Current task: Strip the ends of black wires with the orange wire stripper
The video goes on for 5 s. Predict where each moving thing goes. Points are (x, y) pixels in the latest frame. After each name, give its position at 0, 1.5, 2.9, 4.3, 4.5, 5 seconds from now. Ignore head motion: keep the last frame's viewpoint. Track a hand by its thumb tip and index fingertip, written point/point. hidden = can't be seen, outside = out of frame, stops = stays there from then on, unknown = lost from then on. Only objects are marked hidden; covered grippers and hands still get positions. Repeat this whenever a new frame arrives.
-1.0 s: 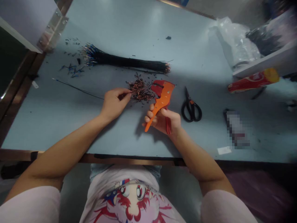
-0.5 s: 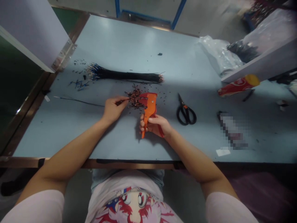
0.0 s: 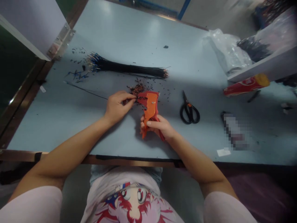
orange wire stripper: (151, 111) (153, 115) (153, 113) (153, 114) (154, 114) (170, 102)
single black wire: (99, 96) (104, 98) (105, 97) (107, 99) (107, 100) (95, 92)
left hand: (134, 99)/(136, 99) (134, 103)/(135, 105) (135, 101)/(136, 102) (134, 103)/(134, 106) (135, 102)/(134, 106) (124, 89)/(124, 91)
right hand: (147, 123)/(143, 119) (148, 125)/(149, 130) (150, 123)/(144, 123) (149, 122)/(152, 130) (150, 121)/(153, 130) (166, 103)/(163, 110)

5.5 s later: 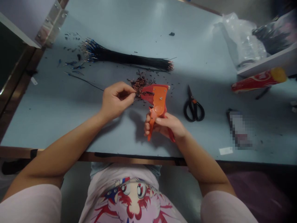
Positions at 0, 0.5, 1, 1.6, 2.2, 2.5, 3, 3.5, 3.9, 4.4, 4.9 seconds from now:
left hand: (134, 94)/(134, 95) (136, 97)/(138, 99) (136, 98)/(138, 100) (135, 98)/(137, 101) (134, 98)/(134, 103) (130, 95)/(130, 98) (133, 92)/(134, 92) (134, 93)/(135, 94) (135, 95)/(136, 97) (136, 97)/(138, 98) (135, 98)/(136, 101)
right hand: (156, 120)/(148, 121) (156, 122)/(147, 123) (155, 122)/(147, 125) (152, 122)/(149, 126) (153, 118)/(157, 127) (160, 109)/(159, 118) (154, 115)/(148, 116) (154, 119)/(147, 118) (153, 121)/(147, 120) (154, 121)/(146, 122) (151, 121)/(148, 125)

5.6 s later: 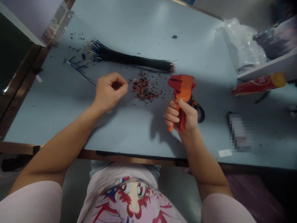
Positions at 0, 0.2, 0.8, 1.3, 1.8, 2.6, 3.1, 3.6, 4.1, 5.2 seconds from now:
orange wire stripper: (181, 98) (164, 104) (157, 109) (159, 110) (159, 111) (160, 113) (159, 114) (159, 114) (158, 113) (162, 106)
single black wire: (96, 85) (100, 88) (108, 93) (113, 96) (109, 99) (112, 102) (114, 104) (115, 104) (115, 104) (98, 96)
left hand: (128, 87)/(128, 90) (134, 89)/(134, 90) (140, 96)/(139, 96) (145, 106)/(146, 106) (146, 107)/(147, 108) (150, 111)/(152, 112) (151, 112)/(153, 112) (152, 112)/(152, 112) (155, 112)/(151, 112) (132, 90)/(134, 90)
right hand: (176, 101)/(173, 110) (162, 108)/(158, 112) (156, 116)/(148, 117) (157, 118)/(151, 118) (159, 121)/(150, 120) (162, 123)/(151, 125) (162, 123)/(152, 126) (161, 120)/(154, 126) (159, 118)/(156, 128) (164, 114)/(153, 114)

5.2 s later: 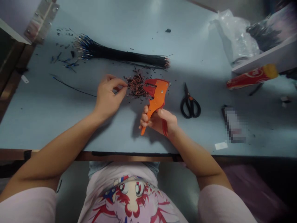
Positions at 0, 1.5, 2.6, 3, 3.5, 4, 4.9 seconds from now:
orange wire stripper: (157, 102) (164, 100) (158, 100) (156, 100) (157, 100) (157, 101) (155, 100)
single black wire: (90, 95) (107, 101) (81, 98) (92, 97) (107, 93) (84, 89) (117, 74)
left hand: (125, 88)/(127, 87) (139, 109)/(137, 111) (120, 83)/(121, 84) (127, 80)/(128, 81) (139, 95)/(139, 96) (118, 86)/(119, 85) (148, 73)/(149, 74)
right hand: (159, 110)/(148, 111) (150, 110)/(153, 106) (151, 106)/(150, 103) (149, 105)/(149, 103) (149, 105)/(150, 104) (150, 104)/(150, 102) (148, 103)/(148, 101)

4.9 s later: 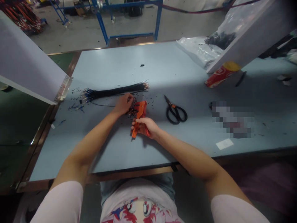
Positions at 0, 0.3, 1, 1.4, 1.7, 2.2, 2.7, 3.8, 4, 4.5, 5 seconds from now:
orange wire stripper: (140, 116) (141, 115) (166, 85) (150, 92) (159, 84) (146, 95) (150, 103) (137, 120) stops
single black wire: (110, 106) (114, 101) (85, 105) (86, 113) (86, 121) (61, 121) (10, 113) (105, 133) (107, 139) stops
left hand: (132, 99)/(133, 98) (138, 94)/(139, 94) (104, 102)/(105, 101) (99, 113)/(101, 111) (105, 117)/(108, 114) (78, 116)/(80, 111) (34, 101)/(37, 92) (127, 132)/(130, 132) (116, 130)/(119, 128) (80, 116)/(81, 112) (84, 112)/(82, 109)
right hand: (136, 121)/(135, 119) (136, 121)/(135, 119) (159, 85)/(161, 85) (144, 94)/(145, 93) (151, 86)/(152, 86) (140, 97)/(141, 96) (144, 108)/(144, 106) (129, 129)/(131, 123) stops

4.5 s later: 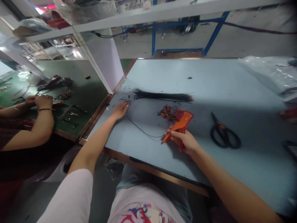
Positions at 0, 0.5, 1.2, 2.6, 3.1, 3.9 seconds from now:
orange wire stripper: (180, 126) (179, 126) (183, 125) (190, 124) (194, 121) (184, 122)
single black wire: (143, 132) (142, 131) (145, 131) (127, 124) (140, 120) (123, 107)
left hand: (126, 106)/(126, 104) (129, 105)/(127, 102) (161, 122)/(158, 124) (146, 121)/(147, 120) (157, 113)/(159, 111) (143, 108)/(144, 110)
right hand: (170, 132)/(172, 128) (170, 132)/(171, 128) (171, 130)/(173, 126) (178, 128)/(180, 125) (181, 127)/(182, 124) (179, 129)/(176, 124)

